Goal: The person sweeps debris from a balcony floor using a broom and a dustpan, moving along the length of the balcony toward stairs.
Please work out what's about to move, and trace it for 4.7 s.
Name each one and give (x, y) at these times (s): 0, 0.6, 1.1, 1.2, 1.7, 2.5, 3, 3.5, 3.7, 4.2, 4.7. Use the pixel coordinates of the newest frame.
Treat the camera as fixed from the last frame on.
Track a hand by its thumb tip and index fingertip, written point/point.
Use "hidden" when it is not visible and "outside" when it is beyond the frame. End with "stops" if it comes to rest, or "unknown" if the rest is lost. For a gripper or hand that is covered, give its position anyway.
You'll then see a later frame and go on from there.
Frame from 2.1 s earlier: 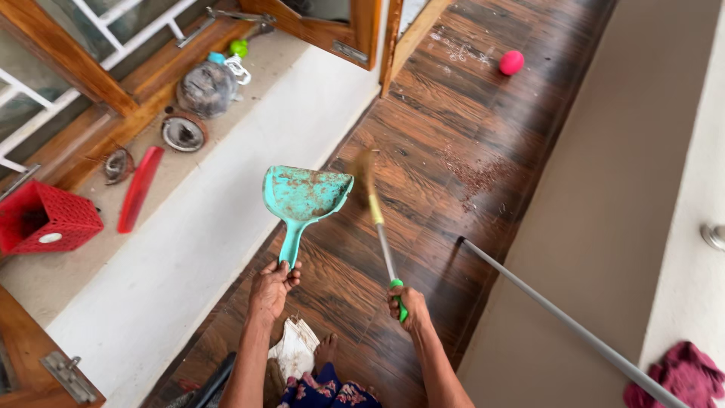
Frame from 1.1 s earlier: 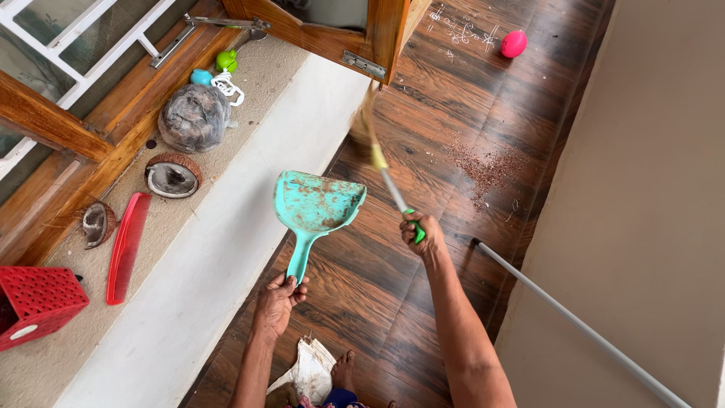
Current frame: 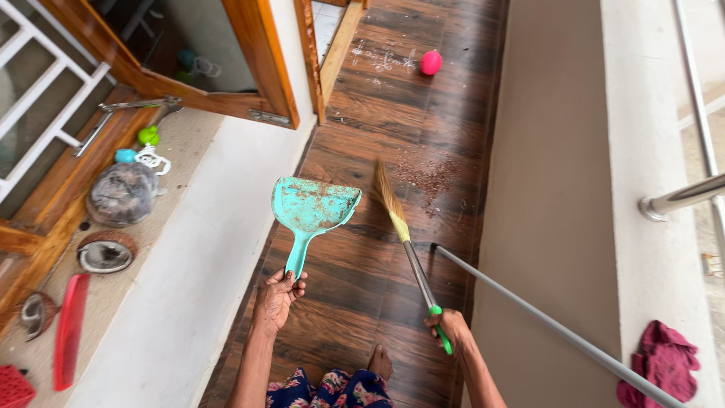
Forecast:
turquoise plastic dustpan: (313, 212) (340, 208) (341, 201) (344, 203) (363, 189) (373, 179) (362, 181) (354, 178) (345, 179) (330, 172) (341, 162)
grass broom with green grip: (407, 244) (424, 273) (457, 261) (453, 253) (446, 260) (447, 283) (467, 210) (398, 250) (389, 260) (436, 192) (374, 234)
pile of reddish-brown debris: (431, 178) (431, 178) (431, 178) (431, 178) (431, 178) (431, 178) (440, 163) (446, 155) stops
long grey pole with black tip: (555, 326) (555, 326) (555, 326) (555, 326) (555, 326) (555, 326) (560, 266) (453, 158) stops
left hand: (292, 272)/(301, 270) (315, 265)/(324, 262) (316, 260)/(325, 256) (317, 260)/(326, 257) (339, 244)/(347, 244) (351, 239)/(359, 233) (343, 238)/(351, 236) (336, 235)/(343, 232) (325, 237)/(332, 233) (314, 233)/(322, 229) (324, 219)/(331, 215)
right hand: (428, 321)/(430, 324) (409, 323)/(410, 329) (431, 317)/(425, 317) (444, 291)/(444, 293) (437, 313)/(442, 319) (471, 361)/(469, 363) (498, 261)/(500, 266) (442, 348)/(446, 332) (429, 330)/(427, 333) (451, 265)/(452, 266) (410, 284)/(409, 288)

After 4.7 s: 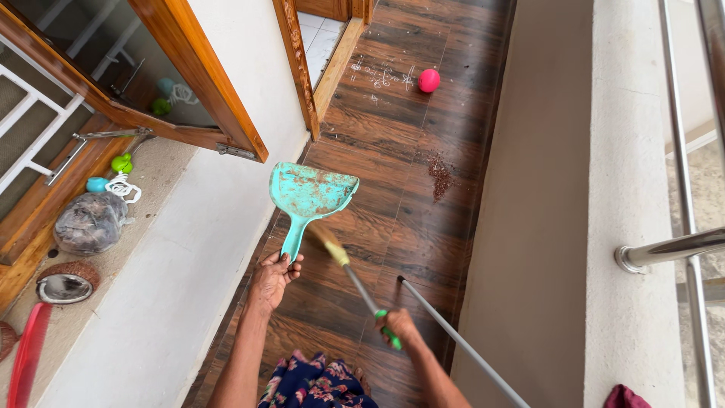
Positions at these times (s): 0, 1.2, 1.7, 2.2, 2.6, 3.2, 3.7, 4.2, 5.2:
turquoise plastic dustpan: (309, 197) (317, 169) (359, 167) (364, 156) (356, 149) (348, 153) (362, 153) (359, 146) (366, 126)
grass broom with green grip: (346, 266) (384, 168) (424, 238) (449, 186) (400, 188) (452, 104) (439, 186) (431, 164) (400, 169)
pile of reddish-brown debris: (438, 176) (438, 176) (438, 176) (438, 176) (438, 176) (439, 84) (457, 119) stops
left hand: (288, 255)/(296, 251) (295, 219)/(303, 217) (328, 212)/(336, 211) (333, 202)/(341, 201) (325, 199)/(332, 199) (321, 200)/(327, 200) (332, 199)/(339, 199) (332, 192)/(340, 193) (345, 172)/(352, 173)
right hand: (379, 321)/(378, 325) (396, 246)/(397, 248) (409, 290)/(404, 292) (426, 251)/(427, 254) (371, 220)/(374, 223) (446, 140)/(442, 143) (431, 218)/(434, 222) (436, 243)/(436, 242) (423, 233)/(424, 235)

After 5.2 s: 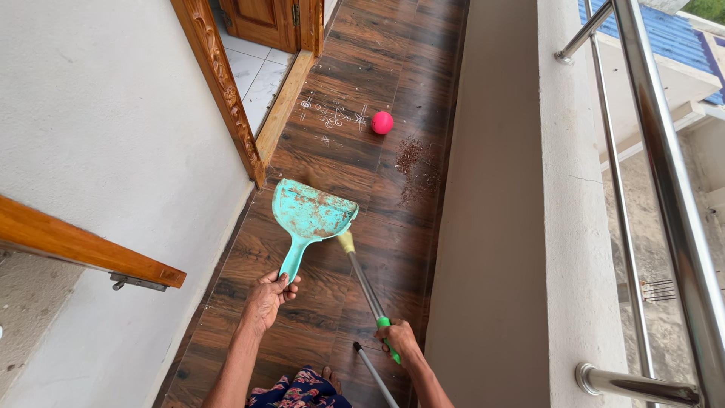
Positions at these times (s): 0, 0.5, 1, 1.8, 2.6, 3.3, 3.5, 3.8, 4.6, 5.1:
turquoise plastic dustpan: (312, 216) (268, 216) (280, 201) (282, 175) (286, 159) (332, 148) (336, 148) (333, 149) (339, 153) (325, 157)
grass broom with green grip: (351, 255) (385, 231) (321, 239) (314, 177) (332, 114) (419, 107) (411, 101) (365, 159) (399, 232) (397, 154)
pink ball: (382, 122) (382, 122) (382, 122) (382, 122) (382, 122) (409, 86) (429, 52) (454, 16) hidden hidden
left hand: (287, 274)/(296, 272) (253, 277)/(261, 272) (264, 259)/(271, 256) (270, 226)/(276, 223) (277, 210)/(280, 206) (316, 195)/(321, 193) (320, 195)/(324, 193) (316, 195)/(321, 194) (312, 200)/(318, 197) (300, 205)/(305, 203)
right hand: (378, 334)/(379, 333) (372, 295)/(376, 295) (344, 293)/(344, 297) (328, 224)/(330, 225) (340, 164)/(339, 166) (431, 152)/(432, 150) (425, 163)/(423, 167) (389, 217)/(390, 218) (358, 267)/(355, 271) (412, 151)/(402, 146)

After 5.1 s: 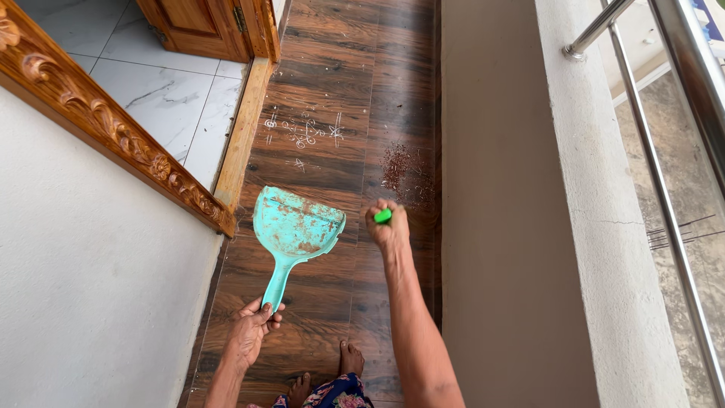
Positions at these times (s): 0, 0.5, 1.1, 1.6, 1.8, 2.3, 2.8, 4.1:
turquoise plastic dustpan: (294, 230) (296, 242) (273, 233) (281, 233) (291, 218) (317, 215) (298, 215) (338, 183)
grass broom with green grip: (384, 214) (404, 173) (348, 258) (398, 169) (414, 216) (423, 210) (407, 248) (439, 272)
pile of reddish-brown debris: (398, 170) (394, 161) (389, 161) (377, 108) (385, 118) stops
left hand: (271, 305)/(278, 295) (271, 313)/(279, 307) (251, 316)/(259, 305) (263, 308)/(271, 301) (276, 292)/(284, 284) (293, 282)/(301, 275) (278, 284)/(288, 280) (315, 248)/(323, 243)
right hand: (402, 206)/(389, 205) (375, 244)/(377, 245) (318, 311)/(320, 316) (397, 234)/(399, 241) (415, 288)/(416, 296) (424, 296)/(423, 305) (422, 337)/(423, 351) (473, 346)/(481, 354)

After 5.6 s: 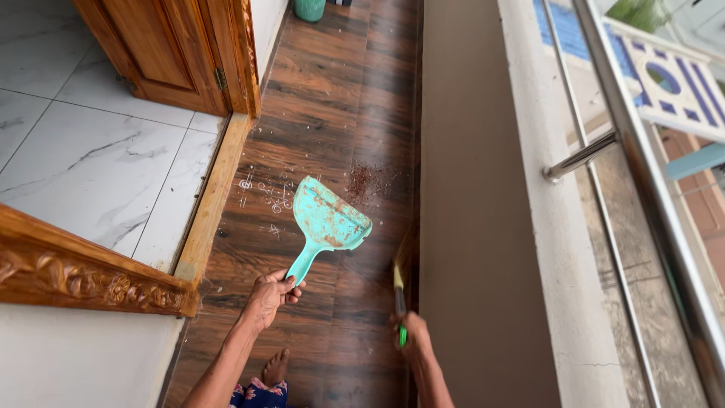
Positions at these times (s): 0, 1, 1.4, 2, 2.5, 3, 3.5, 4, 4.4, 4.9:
turquoise plastic dustpan: (327, 221) (307, 198) (320, 193) (316, 198) (305, 200) (312, 191) (308, 189) (312, 171) (303, 164) (279, 145)
grass broom with green grip: (399, 289) (370, 227) (408, 230) (409, 239) (437, 155) (400, 207) (386, 225) (406, 199) (342, 219) (357, 177)
pile of reddish-brown debris: (366, 182) (366, 182) (366, 182) (366, 182) (410, 137) (395, 145) stops
left hand: (293, 278)/(301, 274) (280, 255)/(287, 250) (298, 252)/(305, 247) (296, 261)/(301, 254) (293, 258)/(297, 253) (298, 248)/(304, 243) (297, 245)/(303, 241) (297, 232)/(303, 229) (293, 223)/(298, 219) (265, 202)/(271, 196)
right hand: (396, 315)/(395, 318) (384, 254)/(384, 258) (420, 324)/(416, 323) (455, 297)/(455, 297) (459, 213)/(460, 215) (440, 268)/(436, 267) (428, 304)/(425, 297) (421, 270)/(420, 262) (383, 287)/(381, 279) (365, 245)/(367, 244)

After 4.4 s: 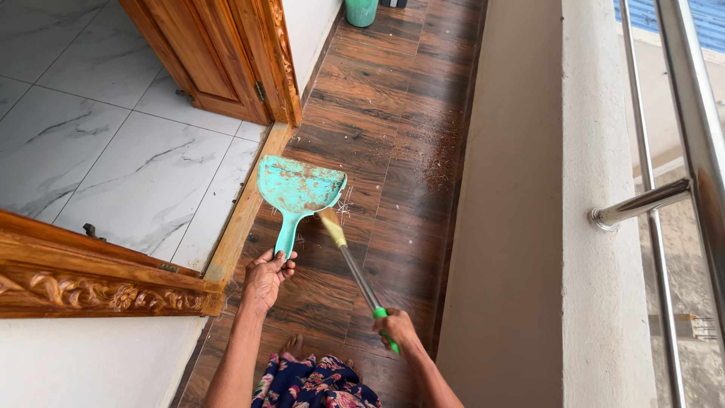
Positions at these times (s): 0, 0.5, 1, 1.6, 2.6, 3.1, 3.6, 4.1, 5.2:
turquoise plastic dustpan: (299, 192) (280, 169) (261, 134) (298, 147) (323, 163) (321, 164) (323, 154) (340, 142) (344, 127)
grass broom with green grip: (343, 247) (364, 204) (306, 185) (381, 234) (409, 150) (382, 201) (387, 214) (433, 179) (414, 174)
pile of reddish-brown debris: (442, 161) (442, 161) (442, 161) (442, 161) (405, 101) (404, 101) (404, 101) (417, 93) (446, 91)
left hand: (282, 252)/(289, 247) (259, 228)/(267, 221) (241, 191)/(249, 188) (270, 200)/(278, 196) (289, 208)/(297, 207) (288, 210)/(297, 208) (295, 204)/(303, 202) (318, 195)/(325, 192) (327, 179)/(333, 177)
right hand: (376, 327)/(378, 316) (363, 278)/(367, 277) (318, 238)/(317, 239) (344, 304)/(340, 307) (374, 225)/(377, 220) (366, 241)/(366, 241) (364, 276)/(369, 281) (428, 262)/(428, 265) (454, 258)/(456, 252)

